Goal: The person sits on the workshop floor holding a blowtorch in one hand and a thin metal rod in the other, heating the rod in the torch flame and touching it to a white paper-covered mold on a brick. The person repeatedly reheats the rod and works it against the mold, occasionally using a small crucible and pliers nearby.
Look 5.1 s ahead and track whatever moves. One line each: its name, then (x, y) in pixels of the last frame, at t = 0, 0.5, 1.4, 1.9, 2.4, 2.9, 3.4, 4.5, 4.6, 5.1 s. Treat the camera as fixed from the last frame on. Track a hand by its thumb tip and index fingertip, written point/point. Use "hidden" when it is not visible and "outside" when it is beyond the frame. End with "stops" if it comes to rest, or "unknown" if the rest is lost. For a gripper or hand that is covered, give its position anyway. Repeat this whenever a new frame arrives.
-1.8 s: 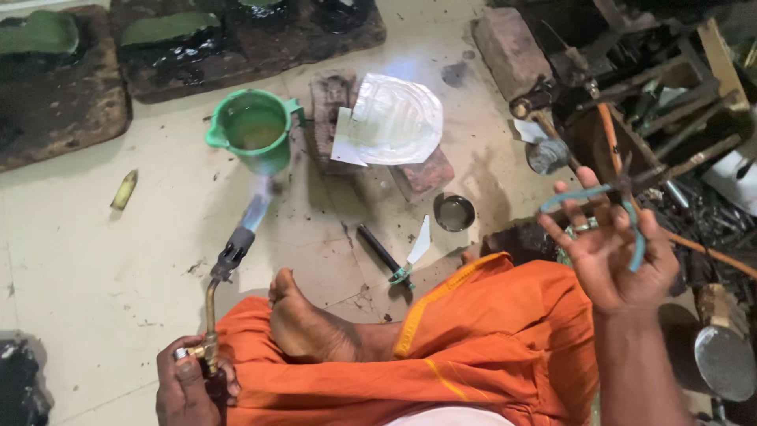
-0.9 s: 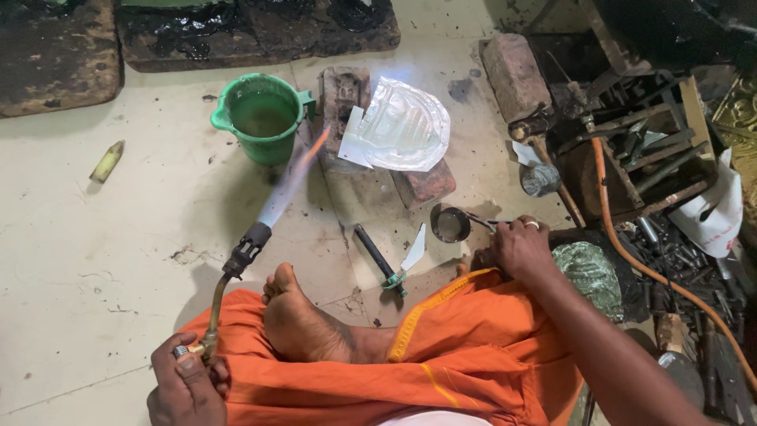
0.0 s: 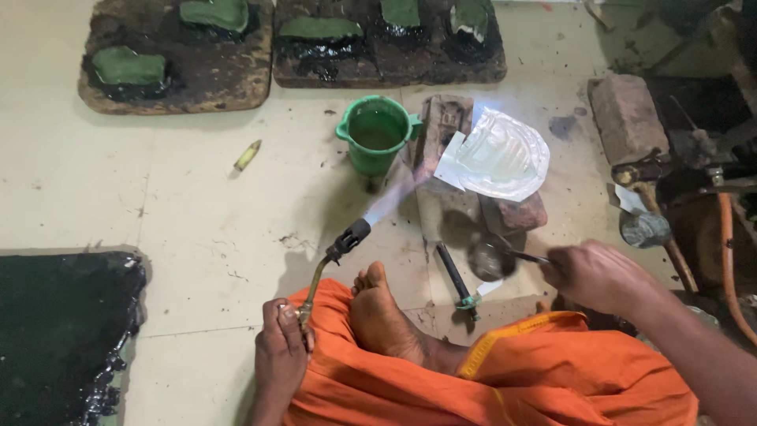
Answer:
teal-handled pliers: (532, 258) (443, 202) (444, 191) stops
small dark metal cup: (491, 258) (403, 196) (405, 191) (403, 192) (408, 190) stops
left hand: (290, 307)/(295, 309) (288, 306)/(296, 309) (277, 307)/(295, 311) stops
right hand: (546, 269)/(561, 275) (453, 211)/(471, 224) (454, 224)/(464, 221) (454, 225)/(462, 221) (457, 225)/(468, 223) (456, 224)/(470, 225) (455, 219)/(470, 222) (458, 220)/(471, 218) (456, 217)/(471, 218) (456, 220)/(469, 225)

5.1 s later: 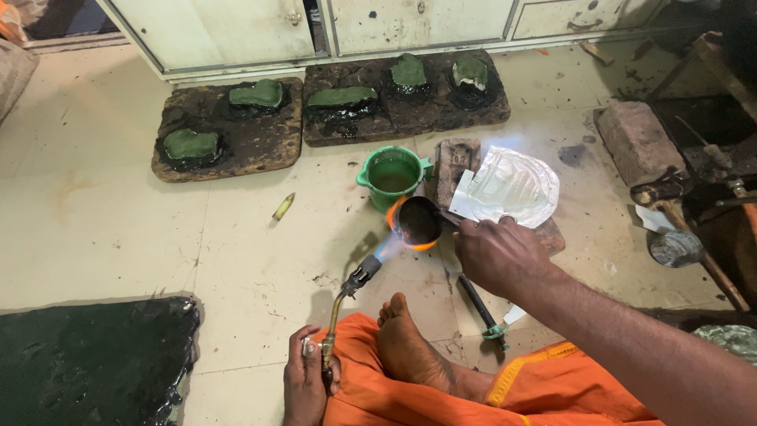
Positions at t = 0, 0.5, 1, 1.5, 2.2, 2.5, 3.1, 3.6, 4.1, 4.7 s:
teal-handled pliers: (452, 219) (452, 219) (451, 219) (449, 217) (448, 218) (449, 218) (485, 250) (523, 278) (534, 284) (546, 292)
small dark metal cup: (418, 220) (419, 220) (418, 222) (417, 218) (415, 218) (414, 219) (455, 259) (494, 283) (505, 290) (515, 294)
left hand: (310, 339)/(320, 330) (311, 341)/(310, 317) (310, 342)/(309, 316) (312, 340)/(311, 317) (312, 341)/(310, 316) (312, 340)/(310, 316) (315, 338)/(328, 339) stops
right hand: (463, 245)/(476, 249) (461, 246)/(477, 245) (458, 242)/(475, 246) (461, 246)/(475, 243) (459, 247)/(473, 242) (460, 247)/(473, 243) (497, 266)/(509, 274) (525, 294)/(536, 299) (537, 303)/(546, 306) (561, 304)/(572, 312)

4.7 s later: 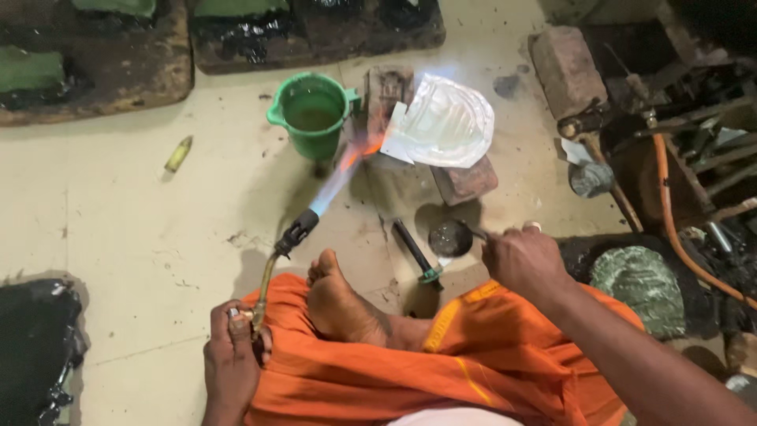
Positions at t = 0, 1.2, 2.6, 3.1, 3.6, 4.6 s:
brass gas blowtorch: (265, 282) (263, 286) hidden hidden (281, 255) (385, 237)
teal-handled pliers: (480, 234) (495, 233) hidden (546, 226) stops
small dark metal cup: (450, 238) (468, 239) (478, 214) stops
long thin metal tweezers: hidden hidden hidden outside (646, 403) (503, 225)
right hand: (494, 246)/(504, 253) (501, 253)/(515, 256) (553, 248)/(556, 253) (723, 421)/(722, 423) (651, 419)/(653, 422) (520, 233)/(512, 228)

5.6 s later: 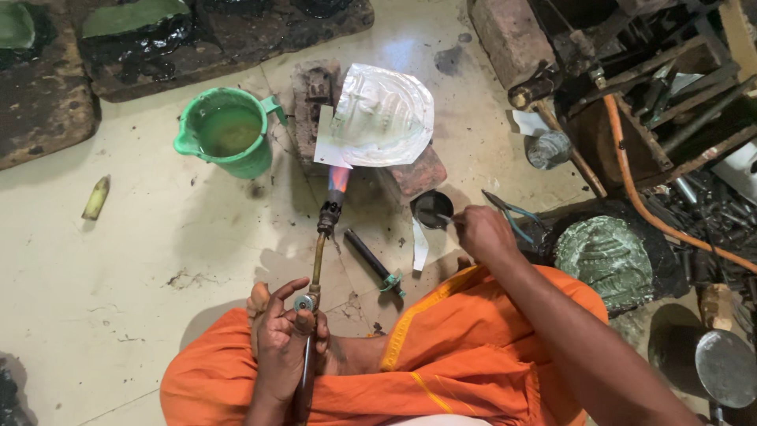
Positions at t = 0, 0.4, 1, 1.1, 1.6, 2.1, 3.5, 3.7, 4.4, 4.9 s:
long thin metal tweezers: (447, 219) (446, 221) (448, 213) (450, 215) (463, 219) (458, 223) (458, 214) (461, 217) (447, 210) (463, 211)
right hand: (459, 221)/(455, 219) (460, 225)/(456, 224) (463, 218)/(461, 223) (465, 221)/(461, 223) (480, 227)/(476, 224) (476, 230)/(471, 229) (472, 222)/(471, 216) (476, 224)/(476, 218) (463, 212)/(456, 207) (483, 218)/(477, 217)

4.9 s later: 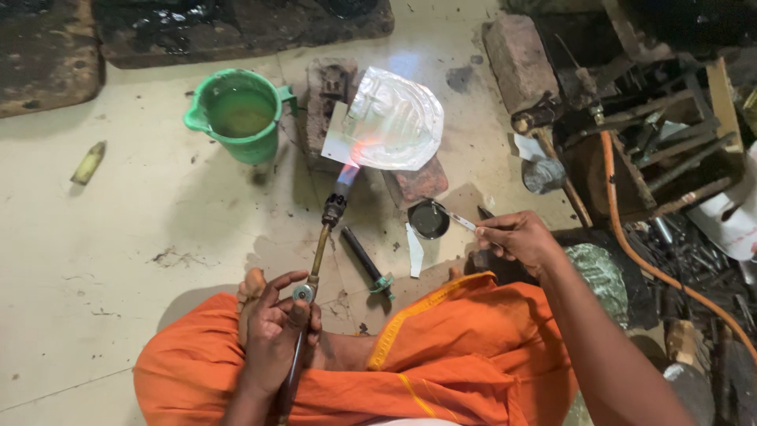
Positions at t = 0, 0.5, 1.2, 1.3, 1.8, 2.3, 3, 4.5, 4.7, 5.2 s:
brass gas blowtorch: (318, 256) (243, 268) (239, 262) (239, 263) (238, 262) (237, 263) (258, 270) stops
long thin metal tweezers: (462, 221) (380, 165) (361, 159) (361, 160) (360, 164) (365, 163) (450, 226) (362, 174) stops
left hand: (300, 304)/(306, 276) (213, 323)/(244, 284) (213, 317)/(245, 278) (213, 317)/(245, 279) (211, 316)/(245, 278) (212, 316)/(244, 277) (246, 329)/(256, 282) (251, 318)/(260, 284) stops
right hand: (481, 230)/(474, 229) (404, 174)/(402, 170) (378, 166)/(381, 156) (379, 166)/(381, 156) (380, 174)/(378, 164) (387, 173)/(387, 167) (458, 233)/(461, 224) (380, 192)/(377, 178) stops

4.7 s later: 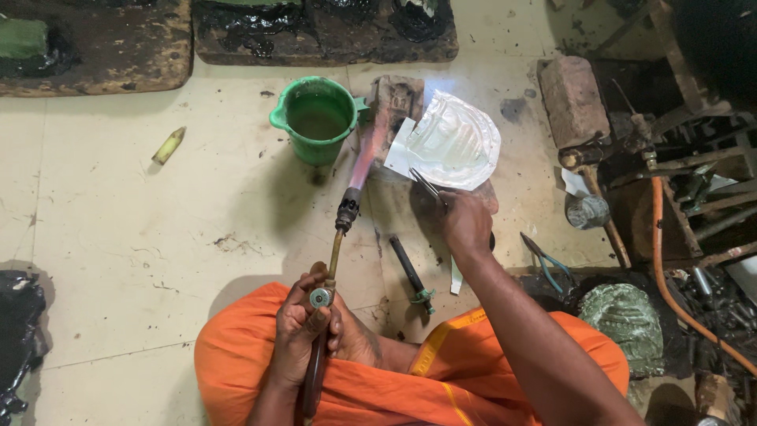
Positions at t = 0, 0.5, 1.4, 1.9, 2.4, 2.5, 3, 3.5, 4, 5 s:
brass gas blowtorch: (332, 263) (333, 263) (333, 262) (372, 260) (404, 254) (405, 251) (401, 242) (408, 245) (407, 261) (409, 245)
long thin metal tweezers: (431, 189) (433, 189) (435, 194) (440, 263) (456, 286) stops
left hand: (324, 309)/(325, 277) (323, 309)/(327, 276) (323, 310)/(326, 280) (385, 307)/(367, 275) (418, 282)/(396, 257) (420, 279)/(396, 256) (405, 254)/(387, 264) (411, 258)/(393, 266) (411, 303)/(386, 279) (399, 319)/(393, 290)
right hand: (443, 205)/(438, 196) (442, 203)/(442, 196) (446, 214)/(447, 210) (427, 301)/(432, 276) (379, 371)/(403, 292) (378, 372)/(397, 293) (377, 376)/(393, 297) (377, 379)/(397, 297) (382, 379)/(398, 297) (387, 272)/(396, 267)

